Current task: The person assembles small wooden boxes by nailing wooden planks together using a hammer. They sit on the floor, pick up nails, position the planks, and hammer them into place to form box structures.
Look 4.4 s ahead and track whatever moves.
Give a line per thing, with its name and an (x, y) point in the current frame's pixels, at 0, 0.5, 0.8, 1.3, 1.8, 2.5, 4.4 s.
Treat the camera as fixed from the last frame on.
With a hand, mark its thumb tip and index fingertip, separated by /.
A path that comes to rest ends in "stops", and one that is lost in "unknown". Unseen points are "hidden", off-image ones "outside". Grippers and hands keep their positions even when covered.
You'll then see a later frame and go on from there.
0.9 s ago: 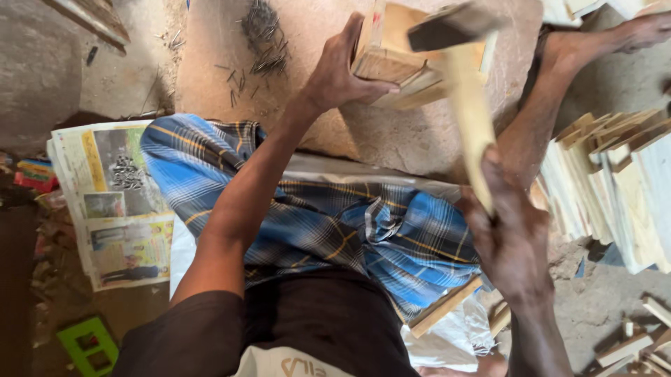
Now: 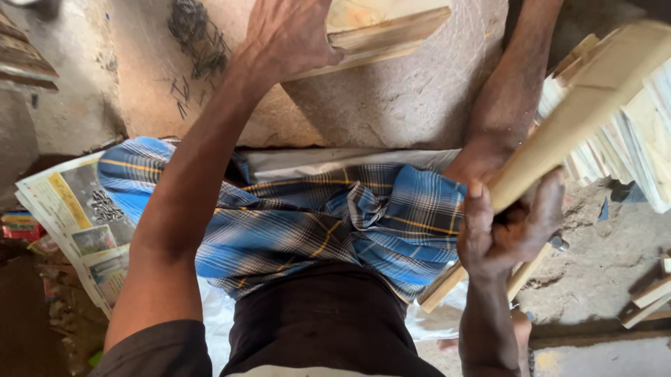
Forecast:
wooden-handled hammer: (571, 117) (414, 157) (381, 180) (381, 180) (381, 180) (381, 180) (420, 108)
small wooden box: (369, 31) (375, 23) (294, 18) (351, 40) (329, 55) (338, 65) hidden
left hand: (341, 60)/outside (352, 40)/outside (437, 6)/outside (281, 50)/(265, 25) (278, 71)/(261, 71) (163, 85)/(163, 82) unknown
right hand: (480, 185)/(534, 167) (408, 197)/(423, 159) (388, 168)/(398, 144) (408, 76)/(414, 57) (395, 91)/(394, 71) (408, 90)/(400, 75) (412, 147)/(430, 116)

